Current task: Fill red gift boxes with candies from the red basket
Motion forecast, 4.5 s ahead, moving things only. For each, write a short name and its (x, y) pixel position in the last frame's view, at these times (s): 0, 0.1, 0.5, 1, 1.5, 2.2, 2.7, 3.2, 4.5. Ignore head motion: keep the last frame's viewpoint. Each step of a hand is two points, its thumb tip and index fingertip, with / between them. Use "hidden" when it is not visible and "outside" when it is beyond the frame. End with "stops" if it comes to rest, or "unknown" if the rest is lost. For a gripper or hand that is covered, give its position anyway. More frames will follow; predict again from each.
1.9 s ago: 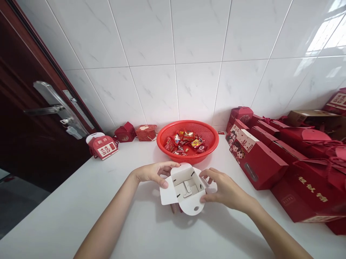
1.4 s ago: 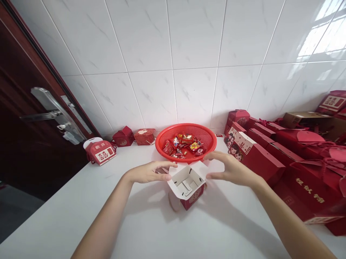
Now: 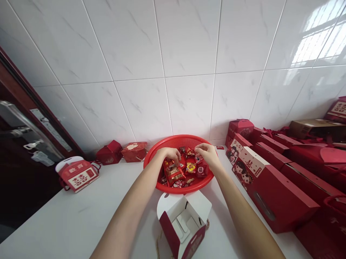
bunch of red and yellow wrapped candies: hidden hidden hidden hidden hidden hidden hidden (194, 145) (205, 141)
left hand: (177, 166)/(180, 162) (177, 165)/(180, 161) (181, 151)/(180, 155) (185, 155)/(184, 149) (187, 157)/(185, 157) (197, 171)/(196, 166) (194, 178)/(193, 172) (198, 148)/(193, 149) (190, 163)/(193, 161)
right hand: (195, 148)/(195, 150) (195, 149)/(195, 150) (195, 148)/(195, 149) (195, 149)/(195, 149) (195, 148)/(195, 149) (198, 146)/(198, 145) (198, 144)/(198, 144) (197, 142)/(198, 141) (202, 138)/(202, 139)

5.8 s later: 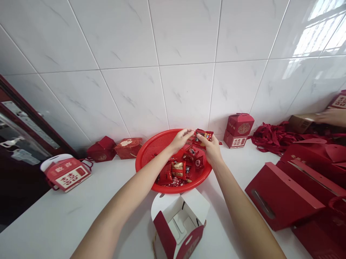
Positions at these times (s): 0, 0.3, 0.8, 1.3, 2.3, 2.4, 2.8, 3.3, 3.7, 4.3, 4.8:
bunch of red and yellow wrapped candies: (202, 137) (204, 137) (203, 138) (203, 138) (199, 138) (199, 138) (200, 140) (196, 155) (203, 165) (195, 161) (189, 161)
left hand: (195, 135)/(196, 136) (195, 178)/(201, 170) (182, 190)/(187, 188) (185, 166)/(189, 165) (182, 143)/(184, 138) (183, 141)/(186, 137) (182, 142)/(185, 138) (179, 157)/(173, 149) (179, 169)/(176, 157) (182, 165)/(180, 145) (188, 166)/(187, 152)
right hand: (197, 134)/(201, 133) (199, 132)/(203, 133) (198, 133)/(201, 133) (198, 134)/(201, 133) (192, 139)/(196, 136) (192, 139)/(195, 136) (192, 141)/(195, 138) (186, 158)/(188, 149) (194, 164)/(193, 155) (186, 165)/(186, 157) (181, 166)/(185, 157)

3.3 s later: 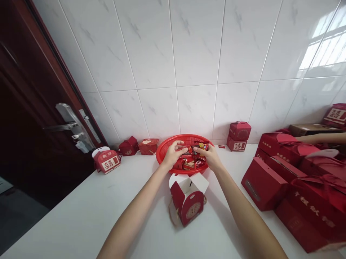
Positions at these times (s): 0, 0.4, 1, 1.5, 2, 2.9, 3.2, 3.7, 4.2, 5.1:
bunch of red and yellow wrapped candies: (201, 147) (205, 153) (200, 152) (196, 153) (197, 151) (198, 151) (199, 149) (201, 149) stops
left hand: (189, 149)/(185, 144) (189, 155)/(187, 149) (191, 155)/(189, 142) (195, 155)/(194, 147) (195, 154)/(195, 152) (191, 156)/(187, 144) (191, 156)/(187, 145) (184, 171)/(183, 166) unknown
right hand: (194, 148)/(195, 143) (199, 151)/(199, 147) (194, 152)/(194, 149) (190, 155)/(193, 150) unknown

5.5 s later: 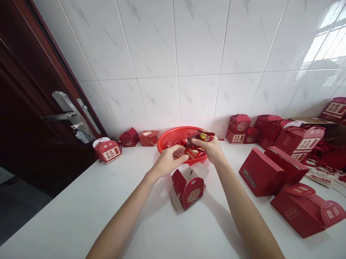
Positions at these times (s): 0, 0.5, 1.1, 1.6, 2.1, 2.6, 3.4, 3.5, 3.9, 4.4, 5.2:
bunch of red and yellow wrapped candies: (202, 137) (202, 137) (213, 134) (218, 132) (218, 131) (219, 130) (227, 127) (230, 127) (223, 129) (200, 151) (187, 181)
small red wrapped candy: hidden hidden hidden hidden hidden hidden (197, 136) (198, 128) (191, 160) (188, 180) hidden
left hand: (190, 154)/(187, 151) (195, 139)/(192, 137) (184, 161)/(190, 160) unknown
right hand: (192, 140)/(196, 135) (195, 138)/(197, 134) (205, 136)/(210, 135) (210, 133)/(216, 129) (210, 132)/(215, 128) (211, 130)/(215, 127) (219, 127)/(223, 123) (221, 127)/(226, 123) (215, 131)/(219, 126) (193, 158)/(192, 148) (185, 171)/(187, 171)

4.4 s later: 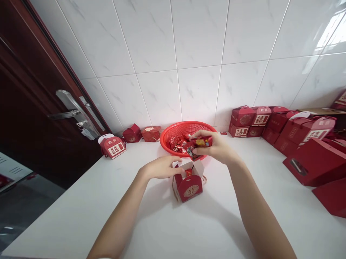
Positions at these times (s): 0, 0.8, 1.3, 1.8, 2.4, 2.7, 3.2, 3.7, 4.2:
red gift box with round gold emblem and rope handles: (188, 182) (191, 183) (191, 184) (189, 185) (191, 188) (192, 188) (191, 183) (190, 185) (199, 185)
bunch of red and yellow wrapped candies: (200, 145) (187, 174) (190, 180) hidden hidden hidden hidden hidden hidden
left hand: (186, 170)/(183, 168) (175, 176)/(184, 169) (184, 169)/(184, 168) (185, 169)/(187, 166) (188, 178)/(192, 172) (189, 183)/(192, 176) (188, 179)/(189, 169) (189, 182)/(190, 170) (208, 146)/(209, 137)
right hand: (193, 151)/(192, 141) (186, 165)/(188, 164) (198, 174)/(200, 169) (198, 188)/(194, 181) (200, 185)/(203, 172) (204, 175)/(199, 173) (207, 179)/(206, 177) (201, 175)/(204, 175) (200, 157)/(203, 155)

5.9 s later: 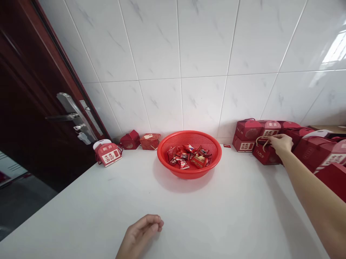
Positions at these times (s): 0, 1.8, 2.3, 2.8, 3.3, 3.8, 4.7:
red gift box with white double-happiness label: (108, 153) hidden (202, 212) (202, 220) (202, 224) (193, 214) (187, 210)

